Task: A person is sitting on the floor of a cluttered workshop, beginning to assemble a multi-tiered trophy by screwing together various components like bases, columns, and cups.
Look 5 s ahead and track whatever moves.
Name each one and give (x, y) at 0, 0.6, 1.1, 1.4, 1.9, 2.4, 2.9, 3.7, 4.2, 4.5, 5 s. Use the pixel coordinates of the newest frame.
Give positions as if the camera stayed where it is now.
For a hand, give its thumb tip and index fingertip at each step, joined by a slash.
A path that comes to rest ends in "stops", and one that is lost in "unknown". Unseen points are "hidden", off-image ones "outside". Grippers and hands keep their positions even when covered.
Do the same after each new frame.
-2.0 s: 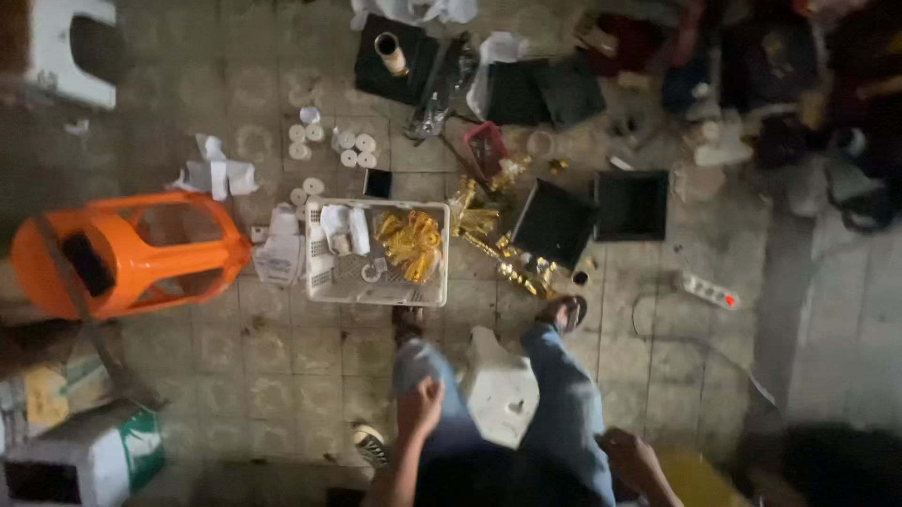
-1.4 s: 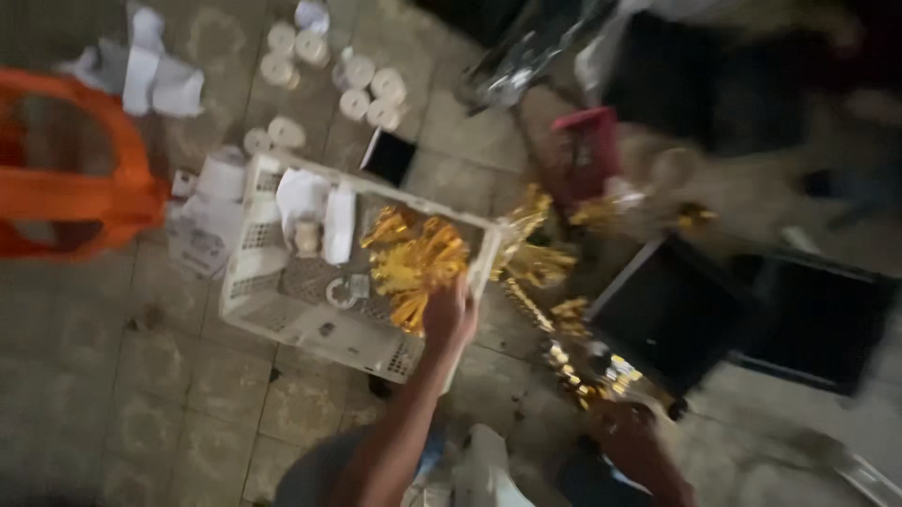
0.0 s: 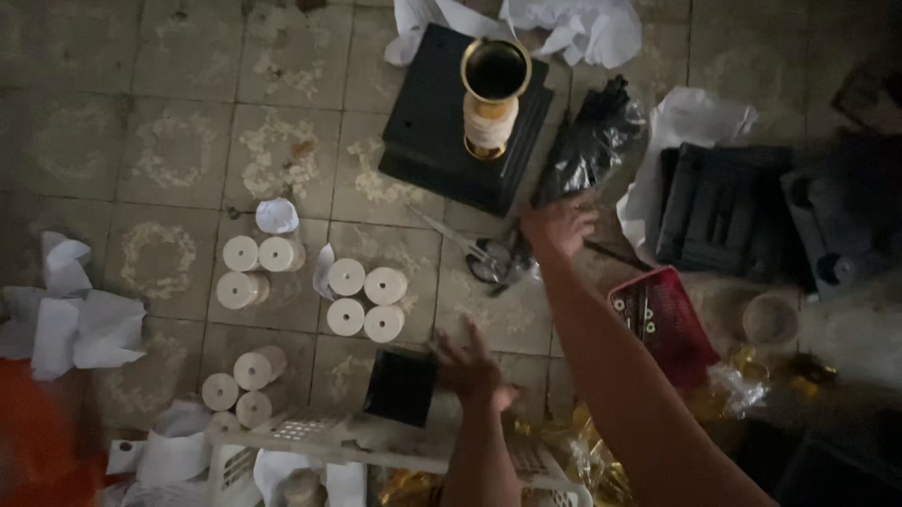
plastic bag of black rods: (578, 162) (621, 200) outside outside outside outside stops
white plastic basket: (395, 472) (395, 472) (395, 472) (395, 472) (349, 495) outside outside stops
white cylinder trophy column: (489, 123) (489, 123) (489, 123) (489, 123) (489, 123) (489, 123) (489, 123) (501, 115) (445, 243) (543, 425) (507, 485)
small gold trophy cup: (495, 73) (495, 73) (495, 73) (495, 73) (495, 73) (495, 73) (495, 73) (547, 47) (509, 216) (575, 449) (512, 446)
left hand: (487, 354)/(477, 321) (507, 375)/(460, 328) (519, 369)/(460, 315) (632, 494)/(577, 478) (553, 504)/(560, 462) (384, 431)/(375, 401) (493, 430)/(491, 366) (504, 423)/(501, 361) (513, 432)/(501, 366) (504, 420)/(498, 371) (485, 414)/(494, 375)
right hand: (521, 210)/(597, 201) (596, 231)/(608, 229) outside outside outside outside (652, 408)/(682, 409) (510, 154)/(484, 91) (457, 282)/(483, 276) (491, 353)/(493, 335) outside/(494, 477)

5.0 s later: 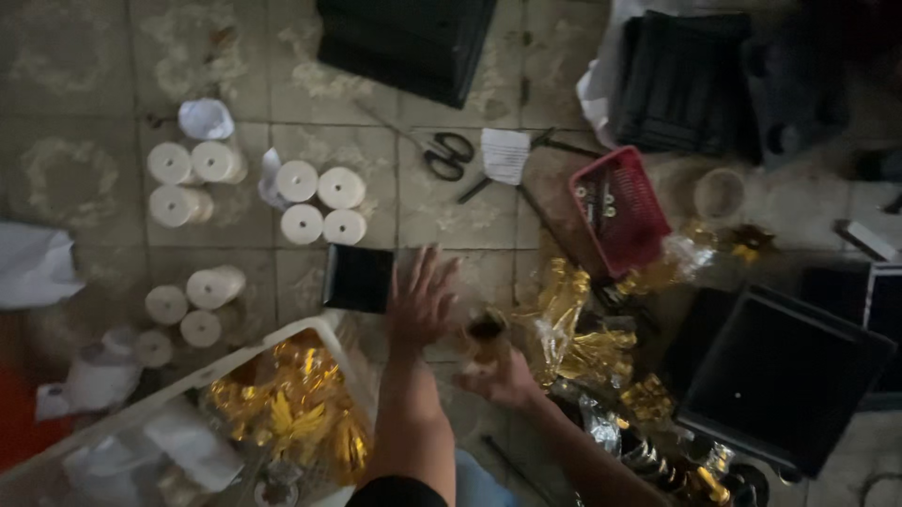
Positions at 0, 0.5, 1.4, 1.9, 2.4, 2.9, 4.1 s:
small gold trophy cup: (486, 332) (566, 222) (566, 222) (566, 222) (566, 222) hidden hidden
black square base plate: (684, 85) (684, 85) (684, 85) (787, 149) (678, 403) (632, 468) (638, 475)
left hand: (458, 302)/(465, 265) (460, 299)/(465, 264) (465, 296)/(469, 260) (469, 292)/(475, 259) outside/(670, 467) outside outside
right hand: (462, 391)/(471, 362) (493, 364)/(497, 331) (675, 145)/(668, 141) outside (819, 457)/(824, 444) outside/(619, 491) (631, 459)/(619, 420)

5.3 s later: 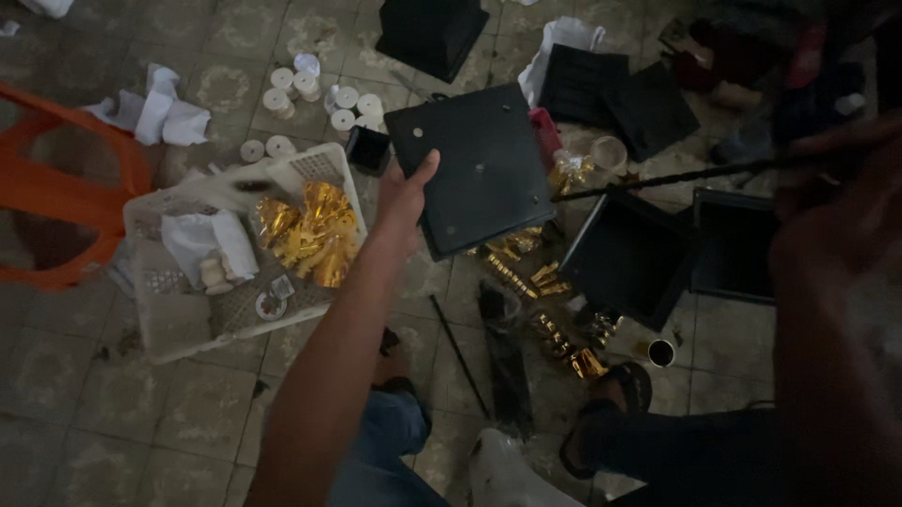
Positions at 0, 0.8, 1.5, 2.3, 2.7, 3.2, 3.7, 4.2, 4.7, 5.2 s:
black square base plate: (471, 169) (493, 164) (487, 157) (489, 145) (487, 141) (488, 148) (501, 160) (514, 170) stops
thin black rod: hidden hidden hidden hidden hidden hidden (725, 178) (642, 36) (634, 45) (627, 53)
left hand: (437, 162)/(418, 153) (444, 148)/(436, 147) (446, 152)/(445, 144) (430, 123)/(427, 137) (424, 125)/(424, 134) (429, 129)/(429, 138) (444, 151)/(440, 141) (455, 156)/(454, 144) (458, 149)/(457, 149) (458, 154)/(464, 154)

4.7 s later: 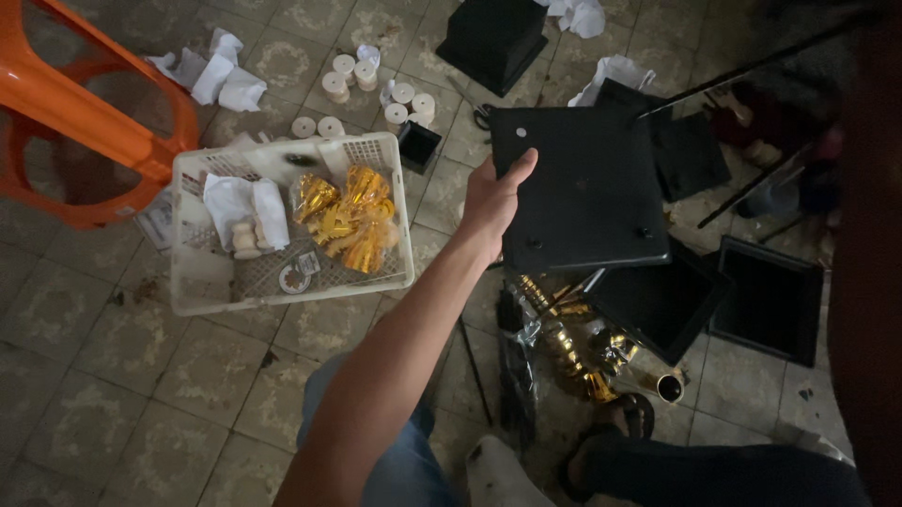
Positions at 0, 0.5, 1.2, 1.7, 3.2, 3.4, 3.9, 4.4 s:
black square base plate: (579, 187) (579, 187) (587, 187) (593, 194) (620, 252) (631, 263) (613, 319) (604, 302)
thin black rod: hidden hidden hidden hidden hidden hidden (647, 200) (714, 170)
thin black rod: hidden hidden hidden hidden hidden hidden (549, 241) (541, 194)
thin black rod: (716, 87) (707, 93) hidden hidden hidden hidden (670, 223) (702, 134)
thin black rod: (747, 186) (745, 188) (744, 194) (648, 82) hidden hidden (569, 229) (547, 122)
left hand: (541, 153)/(529, 155) (539, 158)/(536, 160) (537, 164)/(538, 155) (547, 167)/(547, 161) (594, 222)/(586, 226) (560, 225)/(572, 214) (571, 229)/(587, 240) (590, 227)/(579, 223)

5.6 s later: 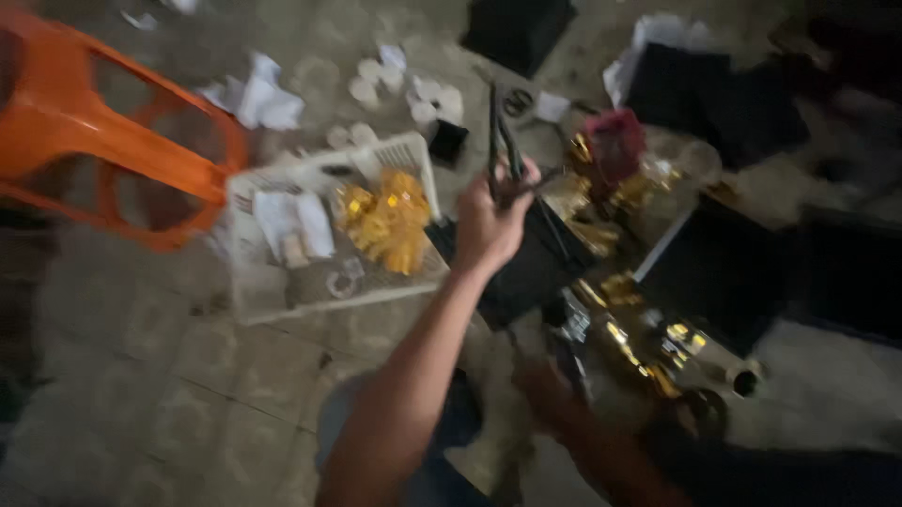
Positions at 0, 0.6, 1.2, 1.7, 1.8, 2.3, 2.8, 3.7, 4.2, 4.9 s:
plastic bag of black rods: (569, 345) (620, 329) (658, 320) (689, 340) stops
black square base plate: (519, 261) (533, 261) (538, 285) (553, 308) (551, 309) (532, 306) (526, 301) stops
thin black rod: (536, 186) (549, 214) (560, 244) (573, 270) (577, 277) (590, 307) (568, 305) stops
thin black rod: (509, 148) (536, 175) (556, 214) (565, 237) (552, 256) (498, 294) hidden hidden hidden hidden
thin black rod: (552, 232) (569, 246) (568, 273) hidden hidden hidden hidden hidden hidden (546, 295)
thin black rod: (493, 130) (521, 169) (536, 210) hidden hidden hidden hidden hidden hidden hidden
plastic bag of gold columns: (630, 352) (630, 352) (630, 352) (630, 352) (630, 352) (630, 352) (630, 352) (630, 352) (630, 352) (720, 316)
left hand: (535, 180)/(527, 176) (560, 196)/(561, 198) (584, 229)/(574, 237) (602, 261)/(585, 252) (583, 266)/(561, 256) (523, 288)/(508, 283) (514, 326)/(500, 323) (526, 373)/(518, 341) (541, 386)/(536, 390) (586, 412)/(575, 371)
right hand: (516, 381)/(512, 375) (609, 363)/(603, 344) (638, 325)/(636, 298) (570, 268)/(572, 271) (578, 264)/(585, 294) (563, 306)/(560, 308) (557, 317)/(561, 300) (646, 373)/(645, 363) (692, 360)/(698, 353) (689, 369)/(693, 322)

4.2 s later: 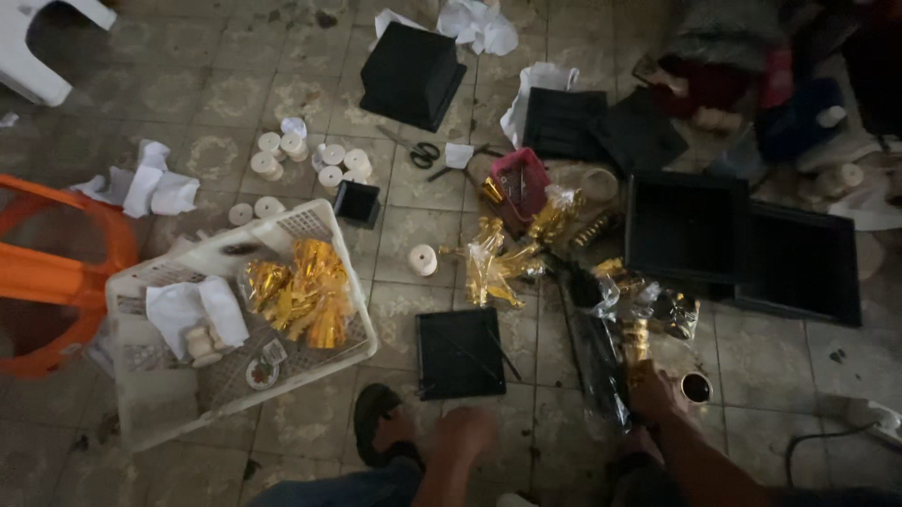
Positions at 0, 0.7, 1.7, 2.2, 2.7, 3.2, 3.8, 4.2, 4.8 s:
plastic bag of gold columns: (636, 342) (627, 340) (550, 289) (510, 287) (515, 318) (518, 308) (519, 326) (512, 315) (489, 311)
gold column piece: hidden hidden hidden hidden hidden hidden hidden (523, 309) (573, 314)
left hand: (489, 447)/(485, 452) (523, 480)/(511, 429) (561, 400)/(526, 324) (520, 334)/(500, 312) (517, 357)/(510, 321) (514, 355)/(504, 310) (527, 357)/(500, 317) (517, 362)/(492, 333) (492, 343)/(469, 315)
right hand: (631, 380)/(636, 371) (631, 390)/(623, 342) (556, 365)/(566, 310) (551, 357)/(535, 313) (554, 307)/(546, 318) (555, 316)/(549, 285) (553, 334)/(566, 346) (547, 326)/(553, 336) (579, 354)/(564, 307)

